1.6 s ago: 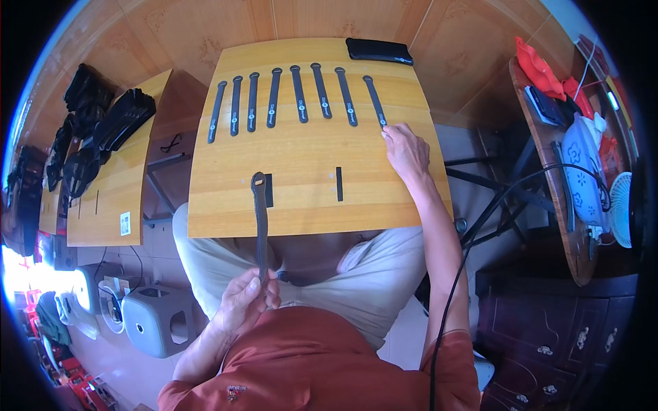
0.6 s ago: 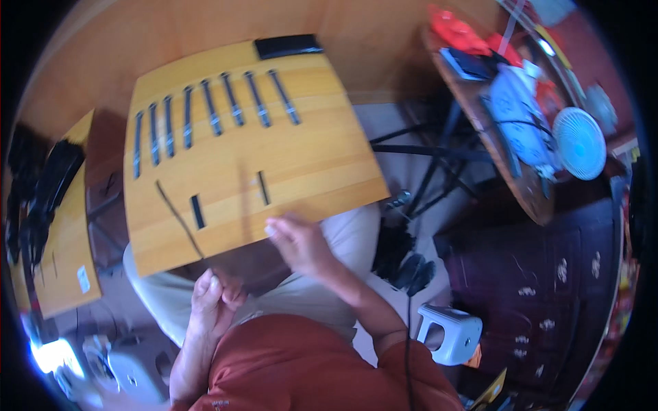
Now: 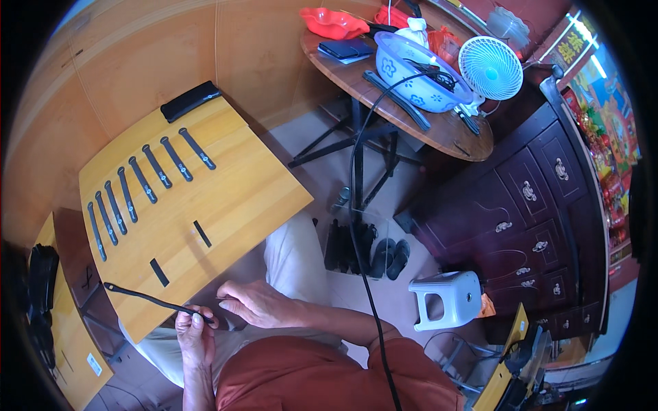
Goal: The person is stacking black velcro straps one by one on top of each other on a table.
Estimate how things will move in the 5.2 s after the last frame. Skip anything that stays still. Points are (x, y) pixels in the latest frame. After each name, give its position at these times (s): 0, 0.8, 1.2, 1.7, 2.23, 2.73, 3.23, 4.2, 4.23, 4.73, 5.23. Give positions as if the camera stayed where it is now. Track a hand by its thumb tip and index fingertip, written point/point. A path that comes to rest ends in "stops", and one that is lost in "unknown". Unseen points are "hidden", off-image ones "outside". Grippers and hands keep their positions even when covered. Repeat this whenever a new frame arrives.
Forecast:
black velcro strap with logo: (156, 301) (148, 288) (145, 296) (149, 294) (156, 300) (163, 307) (190, 305) (171, 302) (169, 298) (232, 301) (155, 288)
left hand: (195, 316)/(197, 307) (188, 310)/(191, 295) (188, 315)/(189, 301) (195, 316)/(194, 305) (202, 312)/(201, 303) (205, 315)/(203, 308) (212, 314)/(211, 309) (208, 313)/(207, 306) (208, 313)/(207, 307) (213, 315)/(209, 309) (199, 313)/(199, 307)
right hand: (225, 304)/(221, 294) (221, 319)/(219, 309) (213, 319)/(213, 312) (217, 317)/(216, 314) (219, 314)/(221, 313) (221, 314)/(222, 312) (223, 314)/(223, 311) (218, 310)/(216, 307) (219, 310)/(216, 308) (223, 316)/(219, 319) (215, 324)/(210, 324)

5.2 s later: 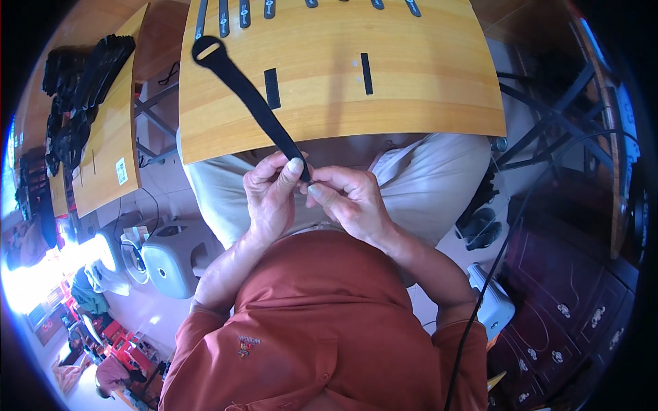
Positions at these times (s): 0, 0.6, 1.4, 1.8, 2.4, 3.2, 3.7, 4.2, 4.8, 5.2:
black velcro strap with logo: (255, 105) (244, 102) (275, 95) (261, 98) (252, 122) (242, 154) (247, 153) (251, 162) (250, 180) (247, 178)
left hand: (299, 166)/(304, 158) (313, 165)/(298, 157) (310, 162)/(302, 161) (301, 173)/(294, 175) (289, 190)/(289, 194) (292, 210)/(290, 207) (302, 235)/(297, 205) (300, 232)/(300, 225) (294, 240)/(290, 238) (292, 243)/(288, 242)
right hand: (310, 189)/(301, 184) (317, 175)/(309, 159) (323, 176)/(316, 162) (322, 183)/(314, 169) (301, 196)/(300, 187) (292, 206)/(291, 196) (286, 221)/(286, 211) (292, 227)/(295, 218) (288, 227)/(295, 222) (286, 245)/(288, 231)

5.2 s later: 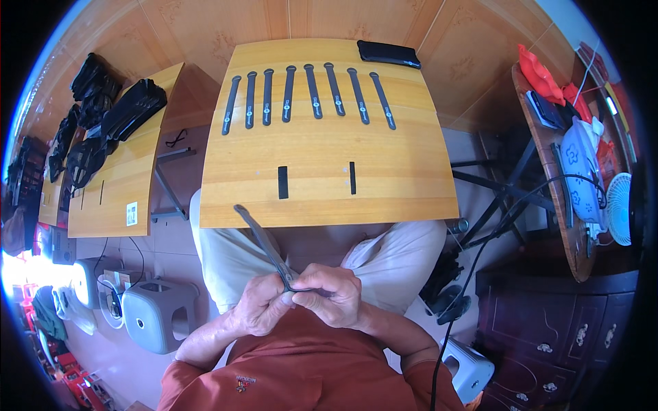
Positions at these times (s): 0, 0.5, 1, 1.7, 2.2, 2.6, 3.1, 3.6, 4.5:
black velcro strap with logo: (265, 245) (309, 261) (260, 286) (281, 262) (295, 268) (303, 267) (349, 271) (331, 262) (315, 265)
black velcro strap with logo: hidden (432, 174) (428, 114) (409, 104) stops
small pink-handled screwdriver: hidden (484, 164) (450, 146) (414, 131) (420, 130) (424, 129) stops
left hand: (294, 297)/(289, 298) (254, 315)/(254, 322) (246, 305)/(245, 308) (264, 301)/(261, 304) (280, 301)/(275, 305) (290, 298)/(286, 301) (336, 303)/(335, 298) (323, 255)/(326, 254) (291, 270)/(294, 268)
right hand: (292, 295)/(294, 286) (468, 143)/(464, 155) (440, 131)/(442, 129) (411, 131)/(413, 124) (424, 117)/(426, 116) (427, 122)/(430, 117) (376, 268)/(375, 256) (347, 283)/(345, 276) (341, 269)/(331, 257)

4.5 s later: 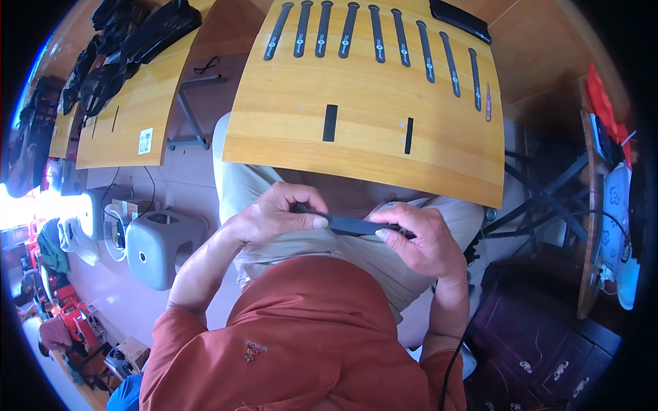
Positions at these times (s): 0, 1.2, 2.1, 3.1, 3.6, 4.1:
black velcro strap with logo: (352, 225) (363, 128) (369, 129) stops
left hand: (324, 226)/(326, 222) (316, 120)/(313, 124) stops
right hand: (381, 235)/(373, 220) (420, 137)/(419, 135) (428, 138)/(429, 135) stops

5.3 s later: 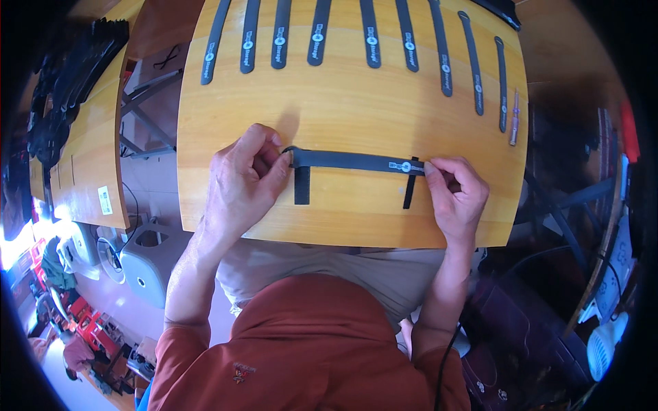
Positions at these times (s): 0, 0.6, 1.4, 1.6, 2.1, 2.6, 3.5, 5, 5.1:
black velcro strap with logo: (474, 62) (474, 62) (474, 62) (474, 62) (474, 62) (477, 59) (464, 189) (366, 254) (366, 254)
left hand: (284, 158)/(276, 151) (285, 156)/(278, 154) (286, 151)/(282, 144) (287, 149)/(283, 143) (306, 176)/(305, 154) (280, 185)/(276, 159) (342, 260)/(349, 255) (309, 219)/(313, 207) (312, 222)/(316, 210)
right hand: (431, 165)/(434, 164) (428, 163)/(433, 164) (316, 189)/(330, 150) (337, 198)/(361, 152) (380, 190)/(406, 152) (459, 118)/(477, 102) (437, 242)/(448, 233) (397, 279)/(410, 282) (399, 280)/(412, 283)

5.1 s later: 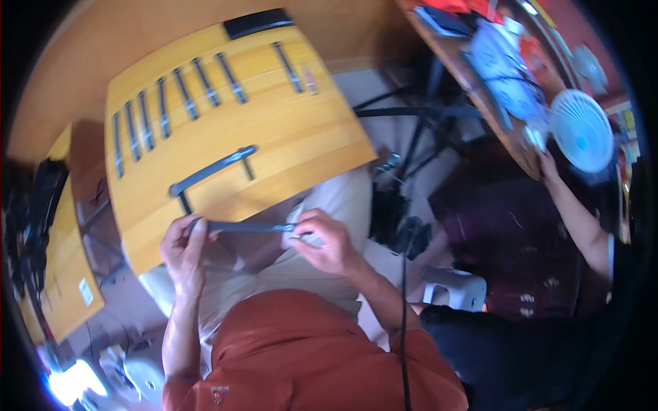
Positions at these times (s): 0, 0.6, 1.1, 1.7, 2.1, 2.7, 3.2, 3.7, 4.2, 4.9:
black velcro strap with logo: (245, 227) (228, 206) (209, 194) (214, 237) (215, 255) (213, 188) (212, 182) stops
left hand: (198, 223)/(200, 217) (182, 223)/(189, 225) (194, 220)/(184, 201) (197, 228)/(195, 217) (198, 238)/(199, 226) (178, 204)/(182, 202) (176, 203)/(180, 199) (177, 206)/(178, 205) stops
right hand: (295, 238)/(300, 231) (278, 183)/(279, 174) (262, 207)/(256, 199) (269, 261)/(259, 259) (266, 288)/(258, 285) (266, 168)/(266, 162) (264, 158)/(264, 154) stops

